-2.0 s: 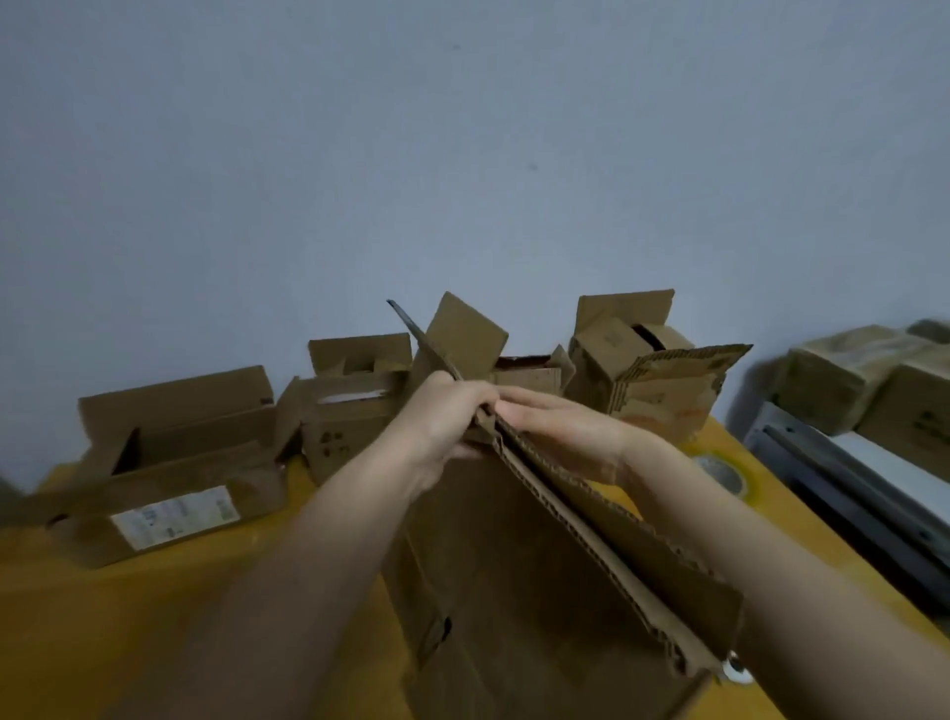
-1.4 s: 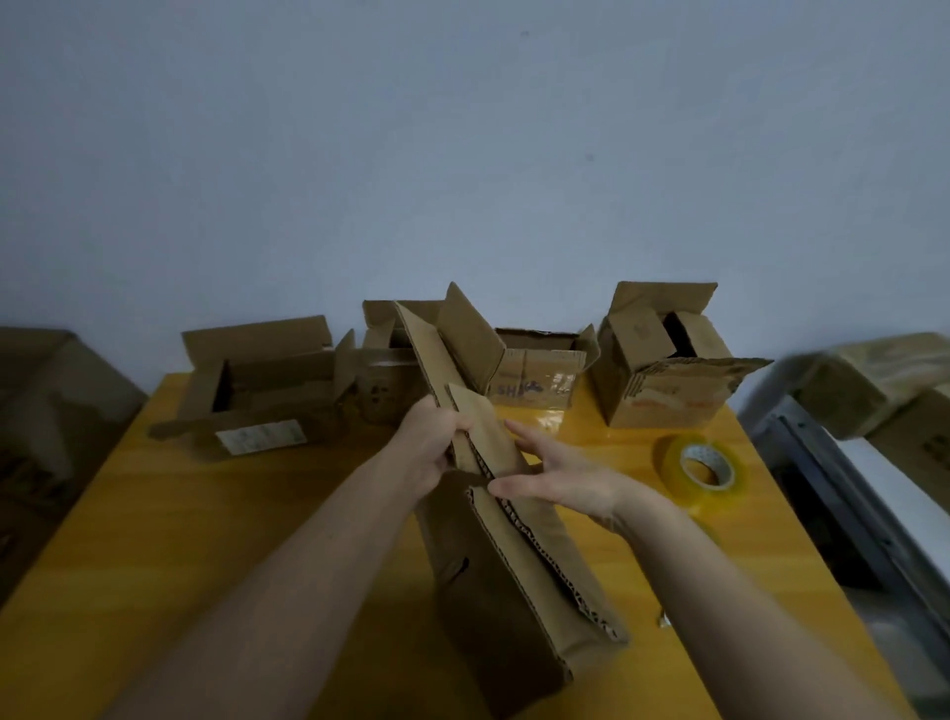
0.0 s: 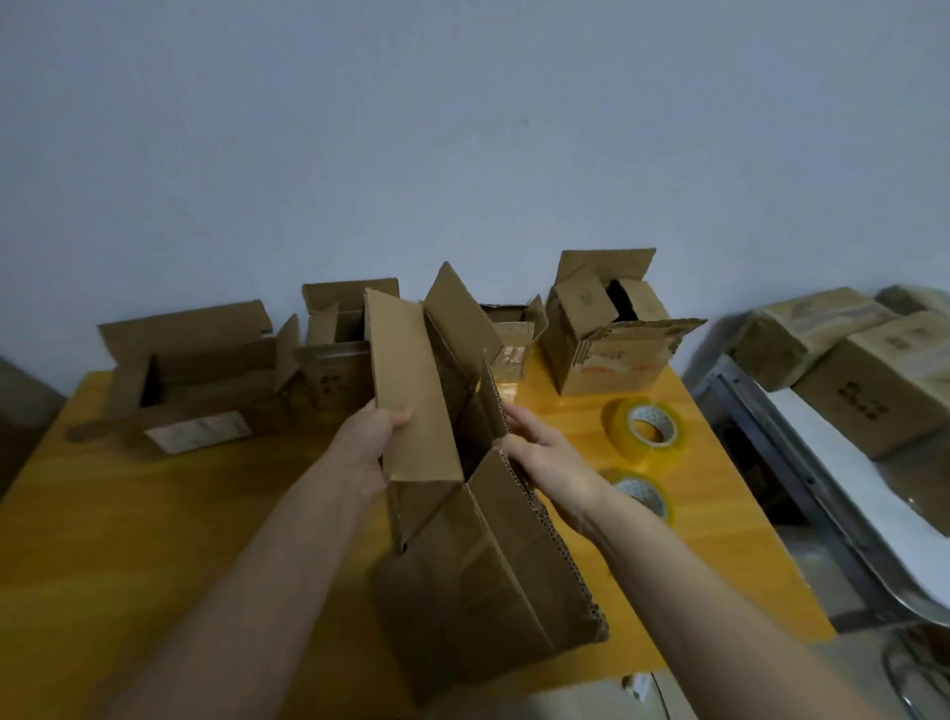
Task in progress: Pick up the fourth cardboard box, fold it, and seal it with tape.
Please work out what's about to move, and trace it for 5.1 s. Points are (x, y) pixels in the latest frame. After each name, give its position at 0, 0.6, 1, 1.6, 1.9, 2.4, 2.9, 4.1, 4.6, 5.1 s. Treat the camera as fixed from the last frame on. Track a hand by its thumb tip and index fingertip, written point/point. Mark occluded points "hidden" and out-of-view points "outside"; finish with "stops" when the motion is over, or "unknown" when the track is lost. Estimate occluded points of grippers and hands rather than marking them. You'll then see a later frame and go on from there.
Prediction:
large brown cardboard box: (468, 497) (559, 466) (526, 477) (521, 478) (538, 470) (552, 478) (561, 488) (537, 474) (539, 471) (548, 470)
left hand: (412, 411)/(403, 395) (434, 444)/(425, 421) (406, 474)/(399, 455) (422, 483)/(404, 469) (452, 496)/(419, 420) (465, 589)/(490, 485) (527, 531)/(466, 472) (573, 534)/(500, 466) (572, 534)/(496, 466) (540, 470)/(452, 405)
right hand: (487, 439)/(492, 391) (644, 421)/(614, 379) (612, 422)/(584, 379) (598, 445)/(584, 393) (618, 436)/(607, 399) (639, 464)/(612, 445) (615, 526)/(622, 445) (532, 386)/(536, 316) (563, 498)/(522, 400) (563, 504)/(522, 406)

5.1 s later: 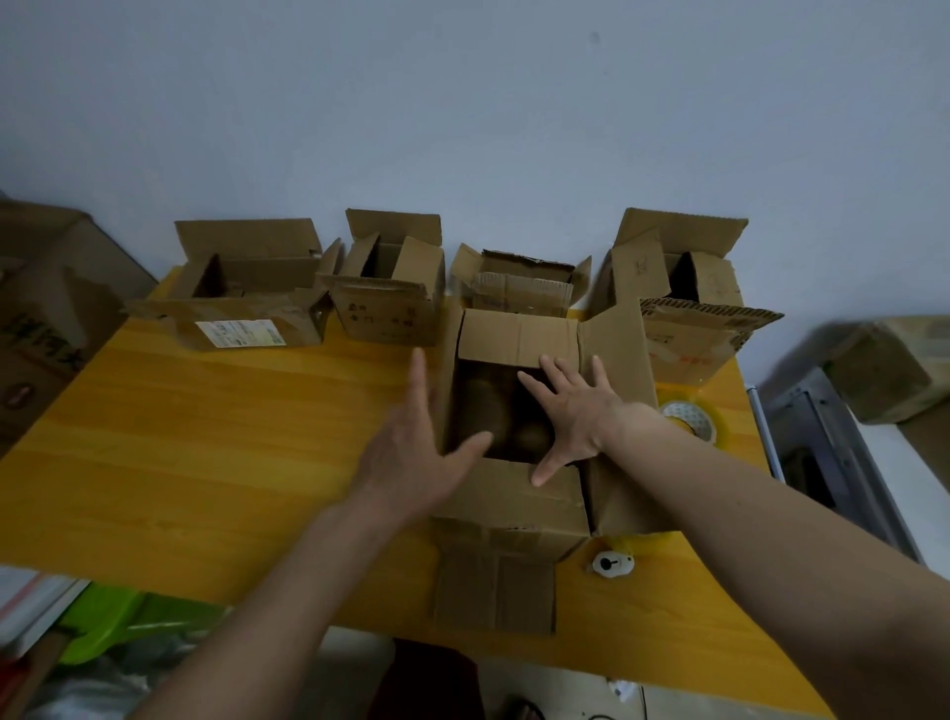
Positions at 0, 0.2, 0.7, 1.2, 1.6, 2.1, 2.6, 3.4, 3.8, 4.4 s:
large brown cardboard box: (517, 438) (522, 438) (524, 440) (499, 451) (432, 475) (401, 458) (431, 448) (438, 445) (442, 451) (446, 452)
yellowish packing tape roll: (641, 519) (641, 519) (641, 519) (641, 519) (641, 519) (641, 519) (641, 519) (641, 519) (655, 505) (657, 417)
left hand: (493, 433)/(415, 343) (545, 490)/(505, 407) (538, 529)/(506, 435) (540, 536)/(490, 438) (432, 563)/(477, 469) (437, 541)/(441, 427) (538, 496)/(490, 406) (551, 500)/(554, 412) (533, 490)/(572, 419) (572, 465)/(546, 392)
right hand: (532, 479)/(520, 368) (531, 479)/(524, 365) (630, 329)/(646, 300) (524, 458)/(569, 401) (476, 459)/(475, 395) (512, 423)/(523, 392) (532, 399)/(544, 359) (578, 407)/(575, 363) (652, 542)/(644, 517) (649, 432)/(642, 417)

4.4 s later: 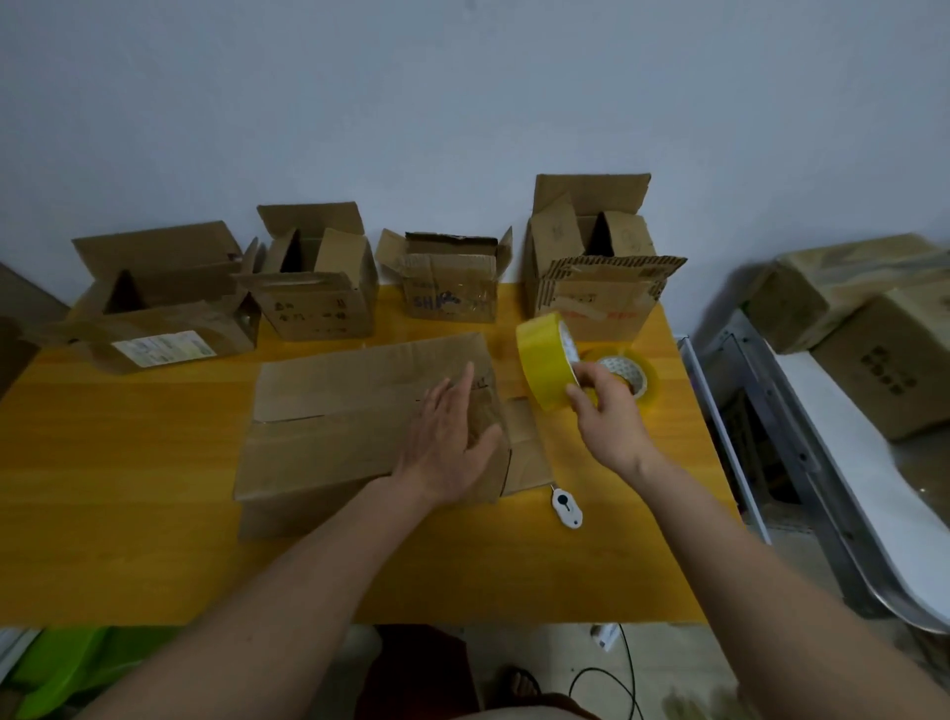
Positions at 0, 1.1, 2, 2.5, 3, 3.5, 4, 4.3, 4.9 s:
yellowish packing tape roll: (549, 361) (363, 378) (317, 368) (301, 368) (310, 361) (277, 376) (280, 388) (278, 391) (224, 389)
left hand: (499, 426)/(468, 360) (397, 343)/(396, 345) (364, 362)/(371, 365) (345, 352)/(350, 364) (357, 378)/(364, 382) (331, 392)/(332, 400) (329, 400)/(326, 409) (328, 395)/(323, 404) (281, 395)/(285, 412)
right hand: (568, 384)/(562, 371) (445, 408)/(449, 352) (447, 393)/(441, 330) (446, 387)/(443, 317) (439, 377)/(458, 305) (409, 370)/(428, 335) (421, 389)/(435, 357) (419, 384)/(433, 355) (388, 383)/(384, 354)

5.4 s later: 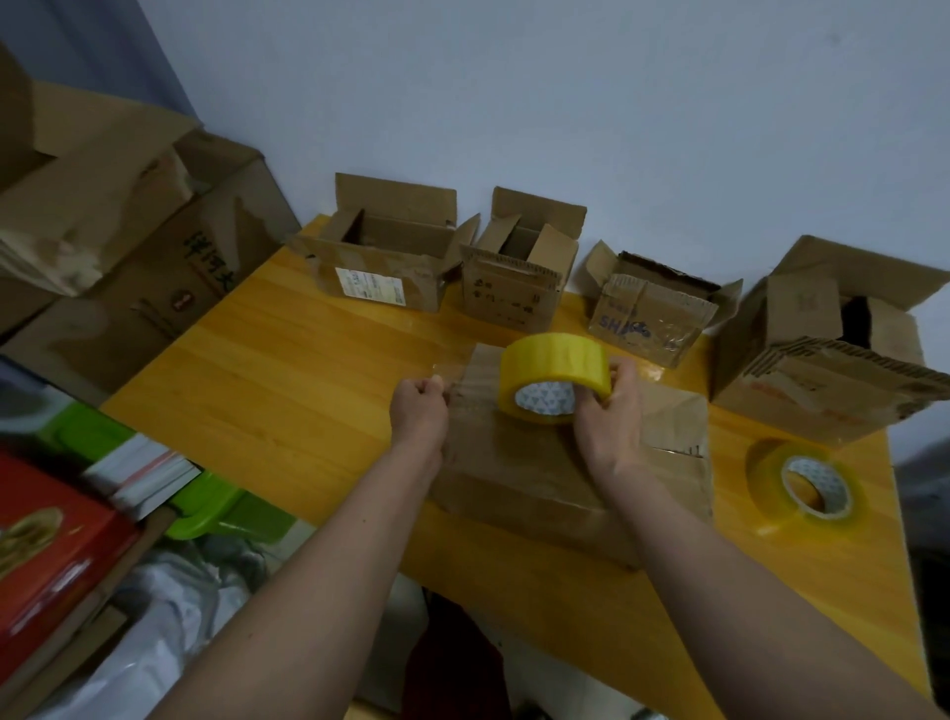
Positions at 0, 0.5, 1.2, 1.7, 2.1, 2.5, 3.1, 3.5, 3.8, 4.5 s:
large brown cardboard box: (561, 457) (561, 457) (578, 454) (574, 453) (576, 453) (576, 451) (593, 447) (599, 446) (600, 441) (608, 435)
yellowish packing tape roll: (554, 379) (530, 380) (531, 382) (617, 402) (642, 405) (643, 405) (727, 404) (737, 409) (795, 407) (781, 414)
left hand: (426, 376)/(437, 386) (406, 382)/(410, 390) (511, 507)/(483, 374) (513, 500)/(478, 367) (532, 497)/(499, 365) (538, 499)/(501, 368) (544, 498)/(514, 365) (563, 498)/(527, 366) (571, 495)/(531, 365) (572, 493)/(532, 367)
right hand: (574, 377)/(589, 365) (555, 385)/(567, 355) (545, 385)/(563, 373) (649, 410)/(651, 375) (666, 416)/(686, 403) (669, 403)/(684, 388) (750, 415)/(758, 412) (778, 424)/(765, 411) (847, 419)/(851, 392) (832, 424)/(837, 405)

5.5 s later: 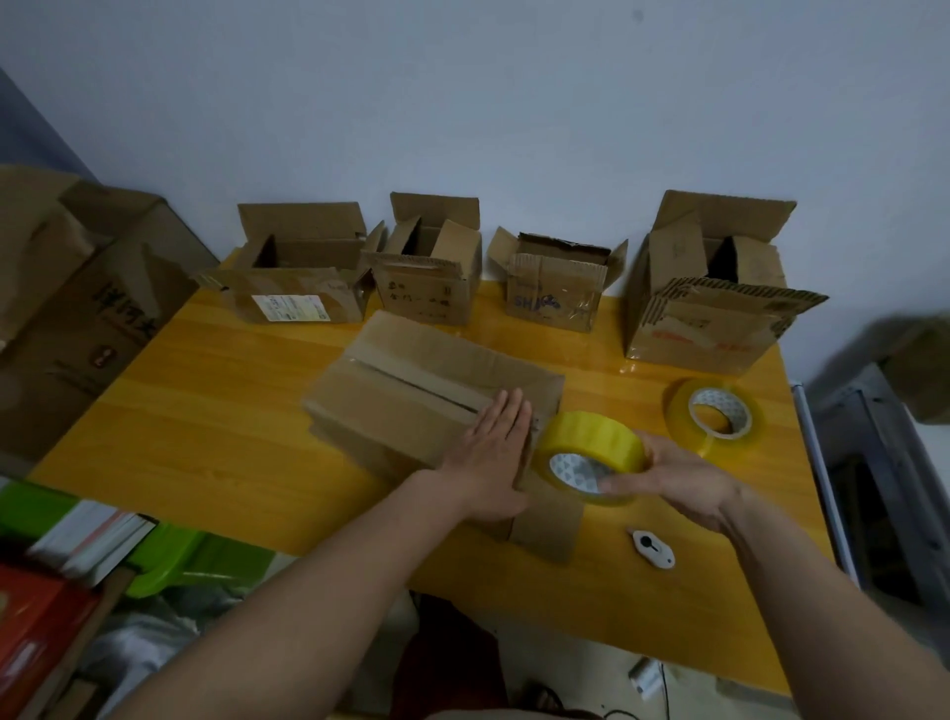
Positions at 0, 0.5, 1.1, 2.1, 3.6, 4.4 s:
large brown cardboard box: (438, 416) (510, 402) (530, 397) (528, 387) stops
yellowish packing tape roll: (591, 457) (572, 516) (562, 510) (562, 557) (548, 516) (551, 523)
small white box cutter: (653, 549) (653, 549) (653, 549) hidden (641, 529) (560, 472)
left hand: (529, 493)/(526, 397) (494, 466)/(564, 417) (496, 461)/(571, 421) (505, 445)/(552, 397) (543, 474)/(537, 475) (539, 476)/(542, 474)
right hand: (592, 493)/(585, 451) (582, 530)/(586, 541) (559, 517)/(574, 525) (547, 517)/(559, 534) (638, 527)/(643, 530) (560, 477)/(556, 467)

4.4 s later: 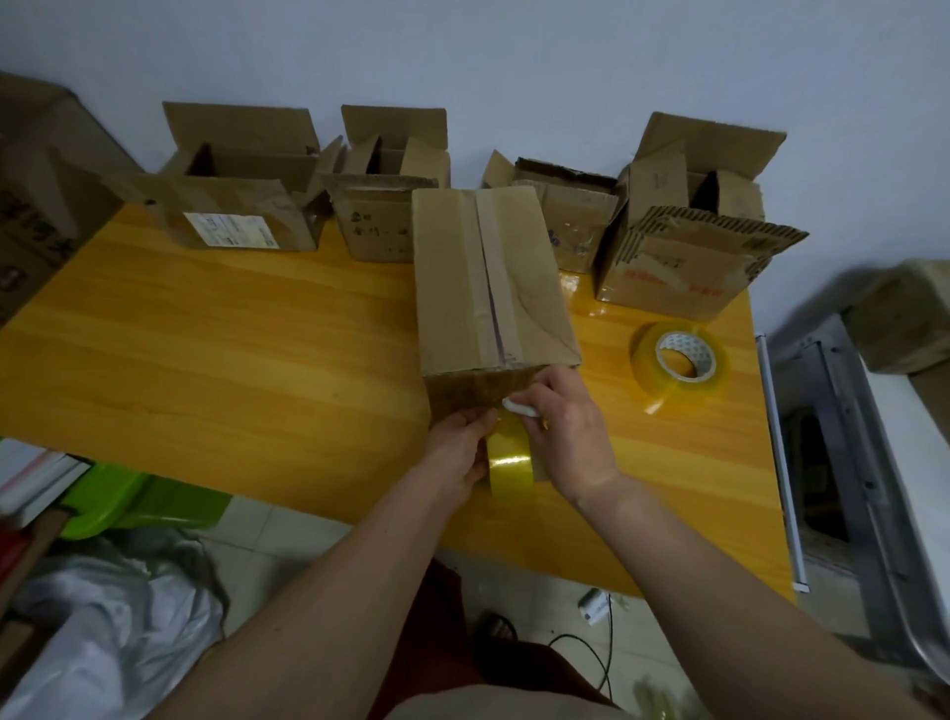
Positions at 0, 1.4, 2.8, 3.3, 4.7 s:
large brown cardboard box: (493, 312) (493, 312) (493, 312) (493, 312) (466, 343)
yellowish packing tape roll: (509, 460) (506, 474) (625, 469) (653, 460) (693, 498)
small white box cutter: (521, 408) (605, 483) (605, 483) hidden hidden
left hand: (499, 413)/(502, 412) (504, 421)/(507, 423) (619, 414)/(609, 417) (637, 408)/(651, 410) (420, 429)/(415, 350)
right hand: (520, 413)/(517, 403) (562, 415)/(548, 386) (682, 396)/(687, 357) (645, 438)/(667, 385) (458, 406)/(526, 327)

